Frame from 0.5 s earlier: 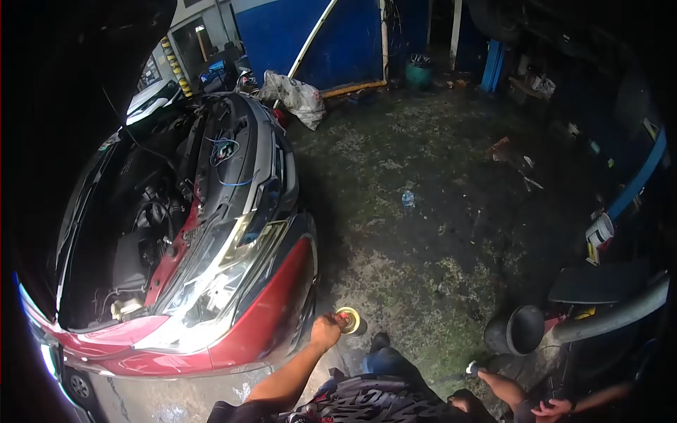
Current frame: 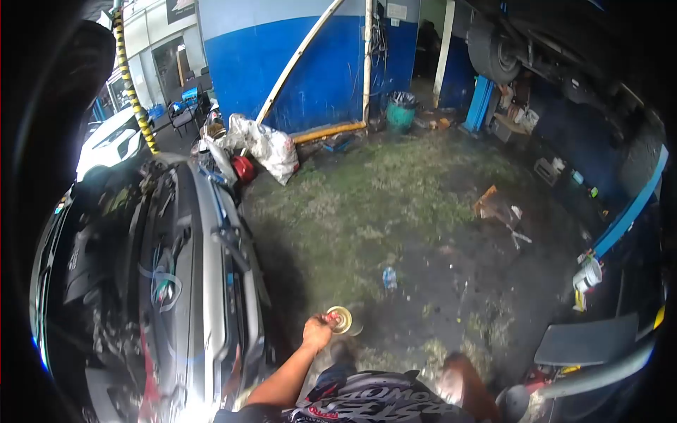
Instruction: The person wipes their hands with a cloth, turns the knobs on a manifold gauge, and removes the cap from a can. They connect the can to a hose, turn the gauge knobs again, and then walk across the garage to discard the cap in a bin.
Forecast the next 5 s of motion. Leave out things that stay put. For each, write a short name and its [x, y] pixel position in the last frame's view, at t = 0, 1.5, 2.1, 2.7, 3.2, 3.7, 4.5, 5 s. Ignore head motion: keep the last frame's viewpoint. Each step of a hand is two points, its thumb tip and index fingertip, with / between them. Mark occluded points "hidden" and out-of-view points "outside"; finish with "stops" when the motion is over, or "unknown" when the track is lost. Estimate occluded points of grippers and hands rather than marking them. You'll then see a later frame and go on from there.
small can with yellow rim: [338, 319] [355, 109] [387, 83] hidden hidden hidden hidden hidden
crumpled whitish cloth: [450, 385] hidden [417, 139] [373, 142] [348, 144] [343, 178] [330, 332] outside
left hand: [337, 320]/[327, 322] [354, 106]/[353, 109] [385, 82]/[385, 84] [408, 108]/[407, 108] [418, 143]/[419, 145] [442, 178]/[440, 177] [480, 302]/[476, 298] [512, 394]/[510, 390]
right hand: [440, 365]/[443, 365] [412, 178]/[413, 182] [424, 137]/[424, 138] [383, 144]/[381, 147] [357, 149]/[353, 154] [348, 187]/[342, 189] [337, 356]/[329, 353] outside

